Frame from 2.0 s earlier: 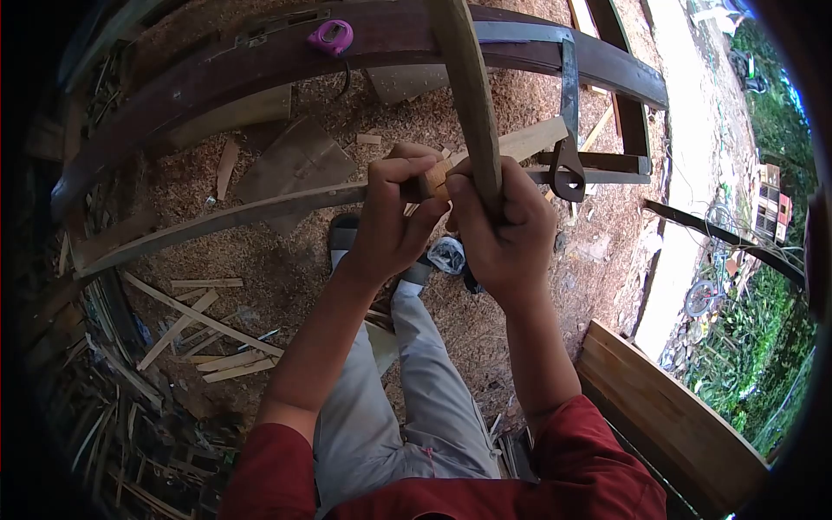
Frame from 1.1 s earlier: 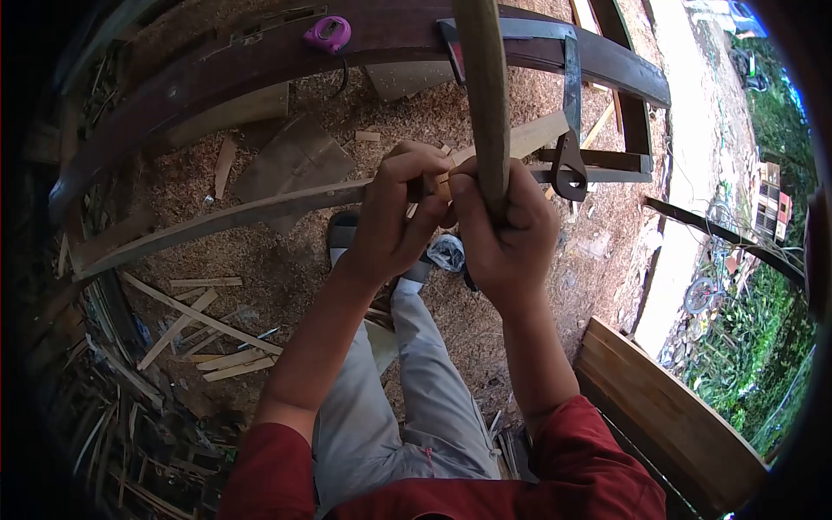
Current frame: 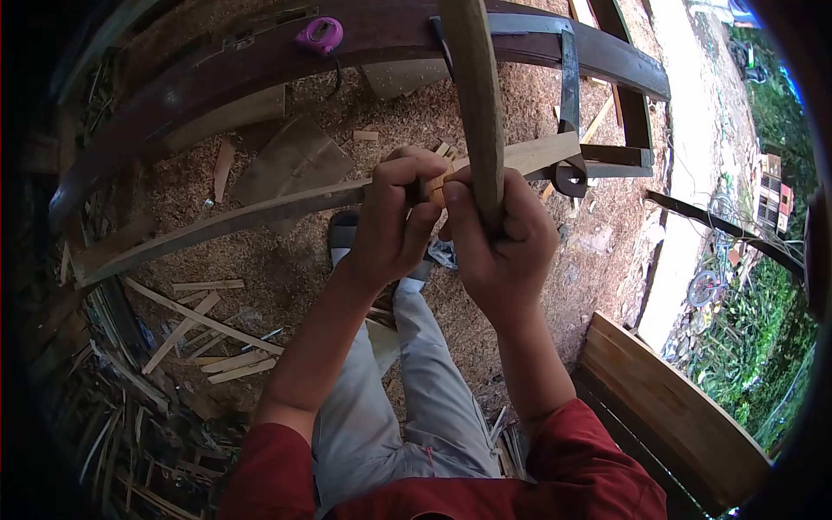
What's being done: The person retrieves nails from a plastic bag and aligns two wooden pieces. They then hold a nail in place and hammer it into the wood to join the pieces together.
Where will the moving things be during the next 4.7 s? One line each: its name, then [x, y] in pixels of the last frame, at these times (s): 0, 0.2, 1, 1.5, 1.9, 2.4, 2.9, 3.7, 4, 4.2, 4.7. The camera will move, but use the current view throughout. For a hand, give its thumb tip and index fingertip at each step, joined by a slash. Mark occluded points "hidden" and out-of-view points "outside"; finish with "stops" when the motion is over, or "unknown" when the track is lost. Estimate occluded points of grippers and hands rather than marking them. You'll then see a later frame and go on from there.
wooden-handled hammer: [476, 84] [472, 85] [459, 90] [413, 93] [507, 88] [494, 174] [483, 207] [501, 206] [500, 208] [490, 214] [517, 207]
light wooden slat: [512, 159] [511, 162] [515, 163] [508, 168] [489, 162] [517, 153] [521, 149] [512, 173] [522, 169] [513, 166] [508, 174]
small metal nail: [438, 187] [437, 190] [440, 191] [433, 194] [416, 185] [414, 173] [412, 171] [416, 179] stops
left hand: [437, 209]/[433, 166] [438, 210]/[430, 167] [437, 198]/[435, 178] [429, 202]/[427, 183] [407, 189]/[412, 176] [406, 181]/[415, 167] [402, 178]/[413, 165] [404, 181]/[413, 174] [409, 189]/[419, 172] [411, 187]/[420, 181] [405, 185]/[414, 168]
right hand: [447, 192]/[456, 177] [446, 195]/[458, 181] [447, 199]/[461, 185] [445, 211]/[457, 193] [492, 223]/[492, 174] [518, 300]/[518, 269] [529, 310]/[535, 253] [533, 312]/[547, 259] [540, 314]/[551, 260] stops

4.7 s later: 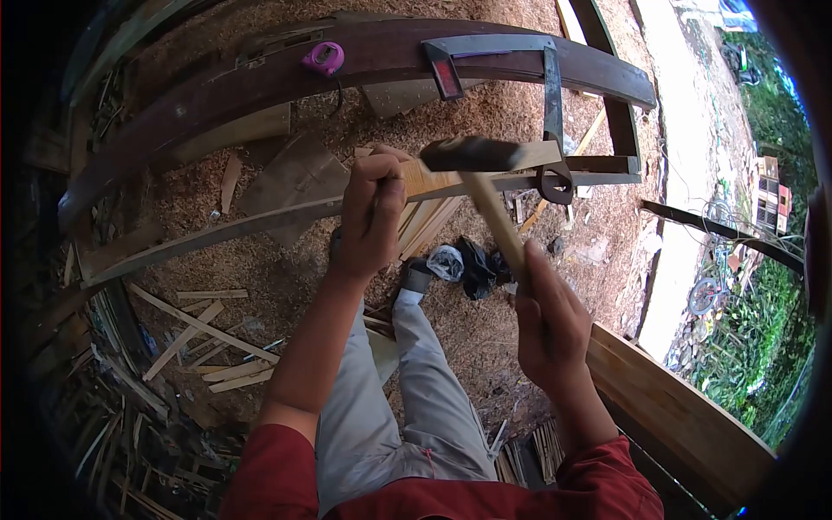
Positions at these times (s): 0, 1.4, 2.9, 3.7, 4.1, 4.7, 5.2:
wooden-handled hammer: [486, 199] [434, 119] [404, 116] [407, 116] [409, 115] [384, 122] [371, 126]
light wooden slat: [478, 172] [467, 197] [445, 196] [443, 194] [445, 195] [437, 193] [438, 195]
darker wooden piece: hidden [401, 197] [370, 200] [373, 199] [373, 199] [368, 197] hidden
small metal nail: [402, 178] [411, 191] [348, 190] hidden hidden [360, 191] [370, 187]
left hand: [393, 183]/[400, 169] [412, 201]/[408, 189] [349, 190]/[345, 182] [349, 159]/[354, 161] [355, 159]/[355, 156] [357, 190]/[353, 184] [370, 195]/[364, 187]
right hand: [516, 295]/[520, 241] [439, 216]/[464, 188] [420, 218]/[451, 188] [416, 217]/[444, 184] [416, 217]/[441, 182] [414, 217]/[436, 184] [413, 217]/[434, 182]

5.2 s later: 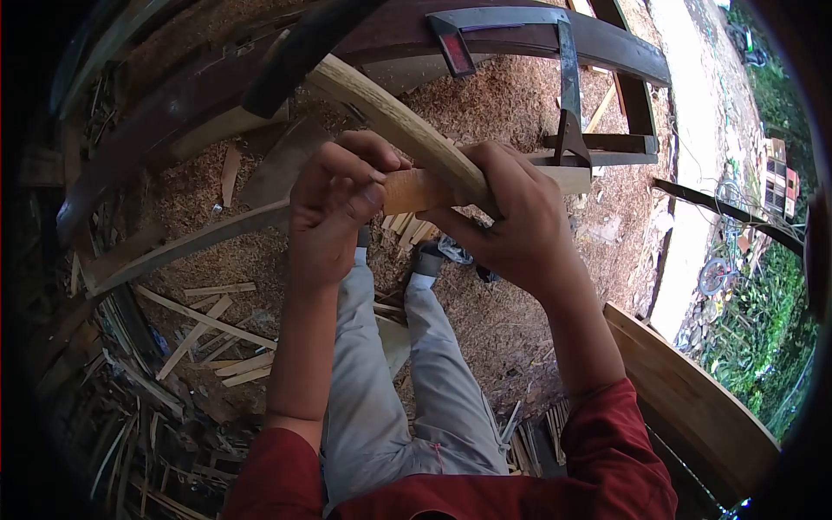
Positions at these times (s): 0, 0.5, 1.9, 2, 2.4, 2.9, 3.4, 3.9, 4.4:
wooden-handled hammer: [377, 108] [368, 110] [362, 101] [363, 102] [366, 101] [368, 104] [362, 104] [361, 103] [419, 76]
light wooden slat: [462, 188] [462, 191] [454, 183] [454, 183] [457, 182] [461, 183] [460, 184] [455, 180] [468, 166]
small metal nail: [380, 182] [334, 173] [377, 178] [384, 180] [380, 175] [385, 177] [384, 176] [391, 172] [398, 165]
left hand: [380, 192]/[373, 183] [349, 183]/[324, 172] [374, 181]/[373, 170] [377, 181]/[376, 170] [378, 174]/[376, 168] [382, 173]/[380, 167] [388, 181]/[385, 175] [388, 182]/[379, 170] [394, 172]/[383, 163]
right hand: [432, 214]/[456, 173] [433, 215]/[455, 176] [432, 204]/[447, 158] [433, 204]/[447, 156] [436, 201]/[450, 157] [438, 204]/[453, 165] [434, 206]/[451, 165] [433, 200]/[455, 163] [468, 185]/[492, 150]

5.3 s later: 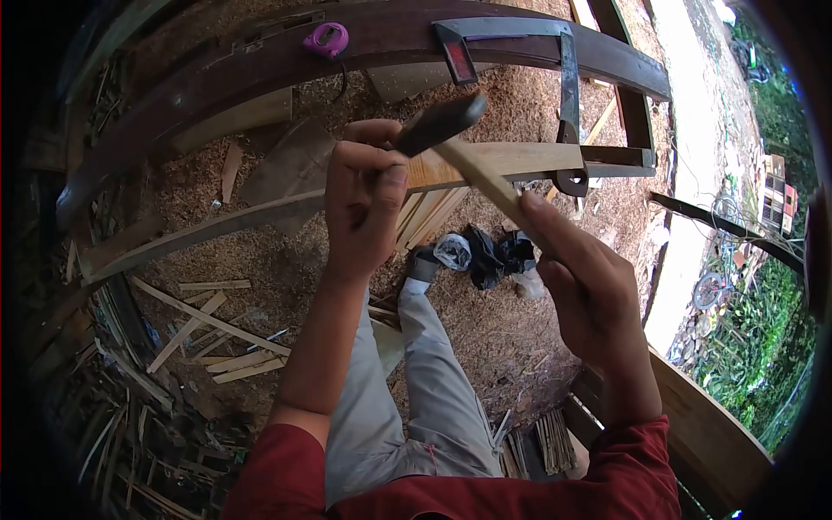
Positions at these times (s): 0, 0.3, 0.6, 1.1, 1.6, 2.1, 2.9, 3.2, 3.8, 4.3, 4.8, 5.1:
wooden-handled hammer: [473, 168] [476, 162] [482, 157] [458, 177] [500, 166] [482, 186] [511, 174] [505, 178] [550, 111] [477, 96] [489, 82] [471, 87]
light wooden slat: [494, 160] [497, 159] [501, 158] [494, 160] [498, 176] [506, 176] [505, 170] [505, 174] [509, 181] [470, 179] [469, 170] [466, 169]
small metal nail: [404, 162] [405, 162] [410, 164] [410, 166] [421, 177] [426, 180] [422, 173] [421, 175] [431, 181] [413, 173] [414, 167] [404, 170]
left hand: [398, 175]/[390, 164] [398, 173]/[392, 164] [404, 169]/[398, 160] [407, 174]/[401, 166] [418, 187]/[410, 180] [422, 184]/[416, 178] [420, 182]/[413, 176] [423, 183]/[417, 177] [429, 187]/[422, 181] [428, 192]/[412, 156] [431, 200]/[411, 145] [433, 206]/[416, 154]
right hand: [543, 263]/[527, 193] [547, 257]/[530, 188] [549, 258]/[535, 186] [554, 270]/[529, 209] [569, 285]/[547, 221] [562, 286]/[531, 224] [563, 283]/[558, 219] [561, 287]/[547, 228] [550, 219]/[564, 210] [460, 213]/[485, 166] [462, 199]/[480, 148] [458, 202]/[480, 153]

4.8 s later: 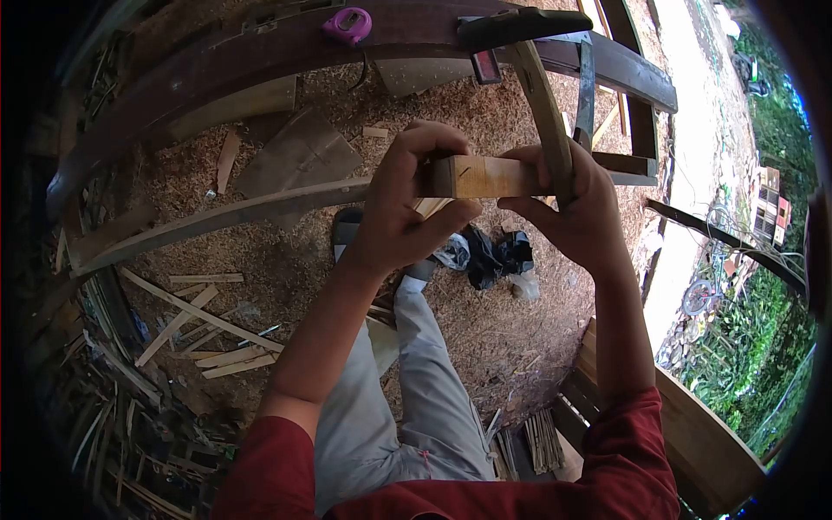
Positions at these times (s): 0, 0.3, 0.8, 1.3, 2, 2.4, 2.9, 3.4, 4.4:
wooden-handled hammer: [537, 88] [520, 91] [535, 58] [514, 62] [518, 55] [512, 49] [517, 53] [538, 58] [546, 61]
light wooden slat: [514, 177] [512, 176] [472, 175] hidden hidden hidden hidden [499, 158] [499, 159]
darker wooden piece: [438, 177] [436, 181] [439, 172] [439, 170] [431, 166] stops
small metal nail: [464, 170] [460, 174] [476, 166] hidden hidden hidden hidden [450, 154] [449, 153]
left hand: [477, 205]/[459, 146] [479, 213]/[464, 156] [474, 197]/[461, 146] [470, 199]/[455, 144] [462, 193]/[450, 138] [454, 187]/[446, 135] [458, 190]/[446, 137] [465, 186]/[447, 136] [463, 190]/[432, 130]
right hand: [500, 205]/[521, 154] [498, 208]/[523, 159] [488, 166]/[525, 154] [474, 163]/[506, 147] [469, 159]/[503, 144] [463, 157]/[497, 141] [474, 158]/[501, 143] [496, 185]/[511, 140] [491, 183]/[508, 138]

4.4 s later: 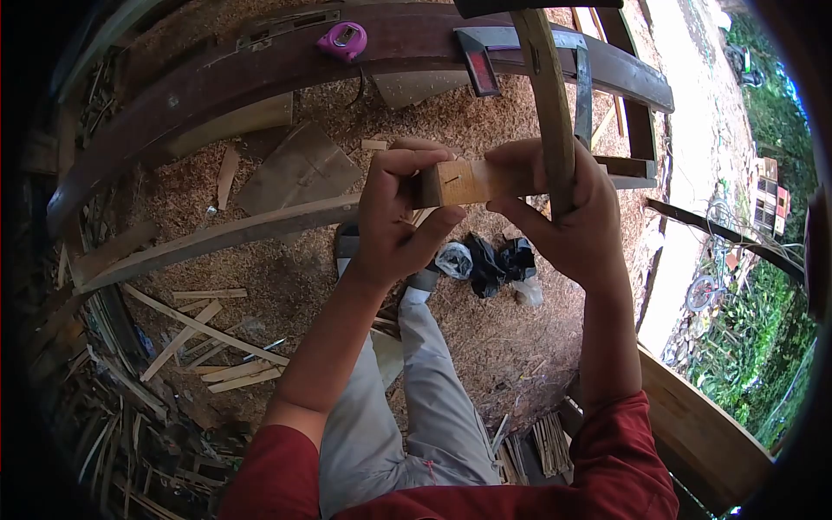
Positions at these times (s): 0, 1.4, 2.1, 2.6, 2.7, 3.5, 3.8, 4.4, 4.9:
wooden-handled hammer: [546, 78] [522, 191] [502, 222] [522, 225] [540, 231] [551, 188] [603, 207] [671, 269] [651, 301]
light wooden slat: [501, 181] [534, 174] [525, 195] [538, 200] [541, 201] [544, 203] [570, 223] [637, 317] [635, 346]
darker wooden piece: [429, 186] [399, 182] [392, 215] [413, 216] [416, 216] [417, 219] [433, 252] [591, 312] [618, 334]
small metal nail: [451, 179] [415, 172] [406, 205] [427, 209] [429, 210] [434, 211] hidden hidden hidden
left hand: [466, 214]/[433, 154] [427, 211]/[413, 153] [413, 247]/[405, 179] [440, 246]/[423, 183] [442, 246]/[428, 187] [442, 248]/[436, 186] [460, 288]/[444, 209] [602, 338]/[598, 287] [622, 355]/[623, 322]
right hand: [493, 204]/[510, 159] [565, 297]/[567, 222] [556, 319]/[547, 255] [563, 317]/[572, 259] [571, 321]/[591, 271] [560, 310]/[566, 274] [587, 328]/[595, 288] [645, 333]/[655, 308] [623, 350]/[642, 336]

